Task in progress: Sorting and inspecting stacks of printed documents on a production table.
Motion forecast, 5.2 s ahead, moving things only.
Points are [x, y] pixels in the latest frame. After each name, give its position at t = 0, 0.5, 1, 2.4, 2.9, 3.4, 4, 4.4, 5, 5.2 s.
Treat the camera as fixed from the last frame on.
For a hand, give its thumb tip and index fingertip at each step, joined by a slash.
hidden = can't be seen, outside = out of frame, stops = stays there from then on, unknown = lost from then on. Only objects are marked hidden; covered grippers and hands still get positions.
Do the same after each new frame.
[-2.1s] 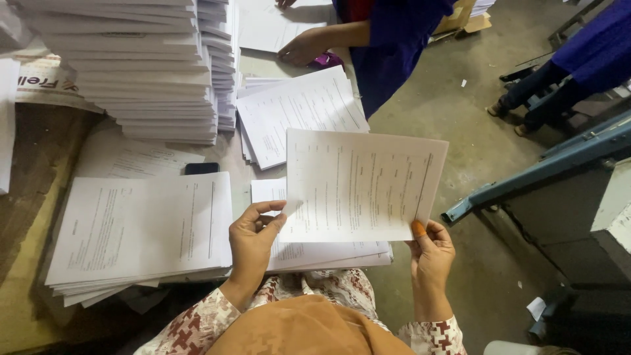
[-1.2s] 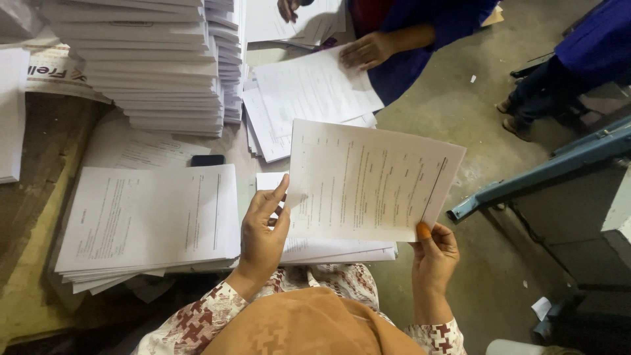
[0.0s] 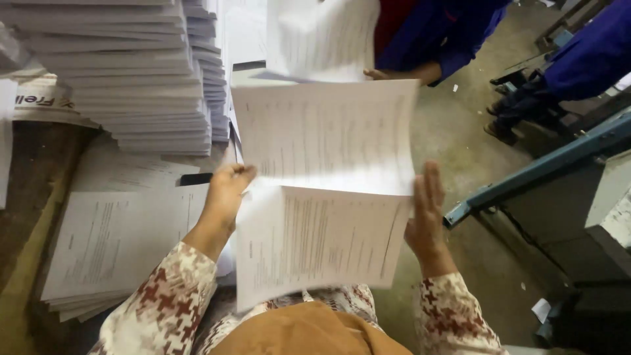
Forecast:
folded printed white sheet: [323, 190] [313, 208] [310, 196] [302, 186] [309, 234] stops
folded printed white sheet: [294, 119] [294, 119] [294, 119] [294, 119] [300, 125] [337, 156] [334, 186] [333, 189] [329, 194] [328, 193]
left hand: [255, 168]/[250, 172] [260, 238]/[287, 223] [258, 232]/[246, 235] [285, 308]/[285, 249] [271, 275]/[276, 252] [273, 205]/[256, 180] [268, 222]/[256, 192] [267, 228]/[260, 199] [261, 225]/[257, 205] [260, 226]/[257, 205]
right hand: [404, 194]/[414, 178] [375, 226]/[361, 221] [362, 250]/[366, 233] [375, 213]/[382, 203] [361, 134]/[364, 129] [406, 185]/[412, 181] [402, 218]/[408, 216] [400, 221]/[406, 219] [393, 225]/[399, 222] [393, 226]/[400, 223]

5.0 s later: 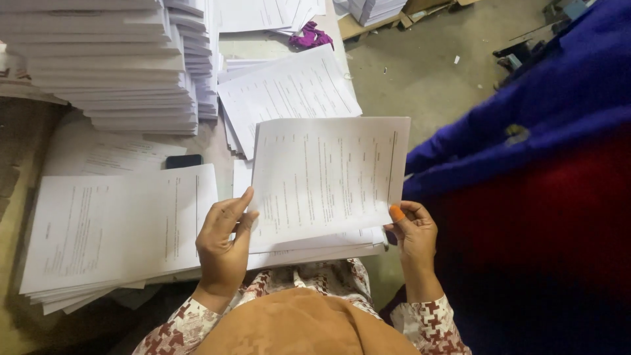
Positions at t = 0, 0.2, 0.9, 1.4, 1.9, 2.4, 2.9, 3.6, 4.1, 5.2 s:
folded printed white sheet: [328, 181] [327, 181] [330, 186] [348, 209] [309, 193] [317, 208] [312, 216] [309, 200] [298, 196] [267, 245]
left hand: [254, 214]/[249, 193] [253, 215]/[248, 194] [262, 226]/[262, 232] [223, 172]/[227, 179] [238, 170]/[232, 167] [264, 245]/[277, 214] [261, 249]/[260, 250] [283, 251]/[294, 235] [281, 250]/[258, 209] [259, 144]/[254, 149]
right hand: [392, 209]/[399, 206] [392, 210]/[400, 207] [398, 216]/[398, 207] [415, 209]/[443, 179] [372, 189]/[354, 184] [373, 200]/[359, 189] [369, 229]/[365, 225] [350, 225]/[348, 216] [353, 257]/[354, 226] [380, 227]/[379, 216]

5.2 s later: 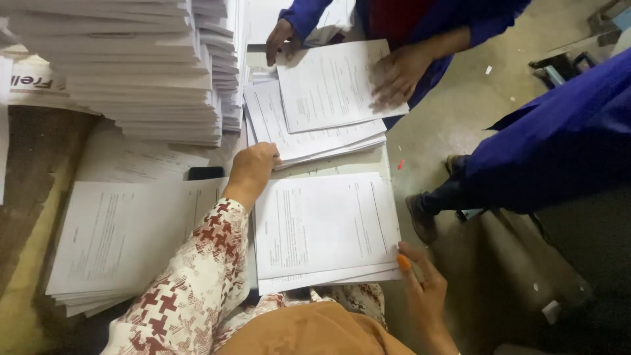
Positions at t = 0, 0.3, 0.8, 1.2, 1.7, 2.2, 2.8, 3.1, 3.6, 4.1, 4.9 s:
folded printed white sheet: [311, 140] [312, 137] [338, 174] [344, 180] [328, 220] [329, 211] [307, 173] [345, 147] [335, 205] [317, 216] [321, 204]
left hand: [279, 162]/[274, 166] [260, 154]/[270, 163] [342, 212]/[338, 211] [306, 195]/[303, 181] [273, 162]/[282, 152] [264, 168]/[274, 158] [265, 165]/[255, 171] [225, 142]/[219, 147] [267, 205]/[253, 187] [248, 226]/[255, 205] [259, 231]/[249, 211]
right hand: [399, 259]/[399, 246] [398, 259]/[399, 244] [386, 202]/[363, 187] [361, 215]/[376, 189] [373, 241]/[373, 207] [383, 221]/[381, 192] [395, 191]/[408, 166] [415, 241]/[409, 201] [409, 222]/[433, 202] [391, 248]/[387, 218] [380, 222]/[397, 214]

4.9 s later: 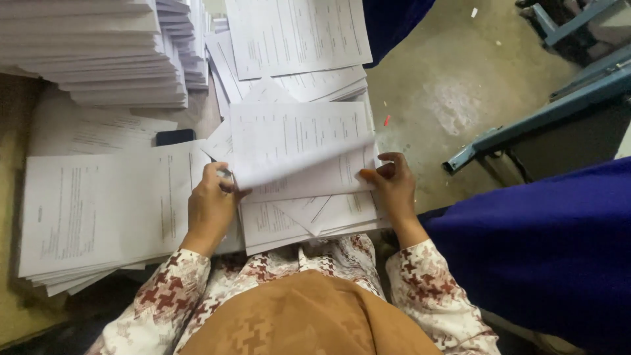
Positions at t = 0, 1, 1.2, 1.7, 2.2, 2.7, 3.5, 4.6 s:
folded printed white sheet: [303, 156] [308, 165] [307, 163] hidden hidden hidden hidden [308, 217]
folded printed white sheet: [304, 209] [250, 98] [184, 75] [294, 156] [310, 165] [310, 161] [307, 146] [298, 161]
left hand: [240, 189]/[227, 169] [180, 116]/[181, 120] [91, 96]/[78, 110] [210, 179]/[193, 157] [222, 193]/[219, 178] [222, 187]/[213, 188] [221, 128]/[208, 125] [252, 201]/[250, 178]
right hand: [365, 169]/[383, 160] [365, 190]/[378, 186] [364, 189]/[377, 183] [351, 198]/[361, 173] [358, 199]/[374, 171] [360, 198]/[384, 168] [388, 169]/[388, 156] [348, 175]/[355, 162]

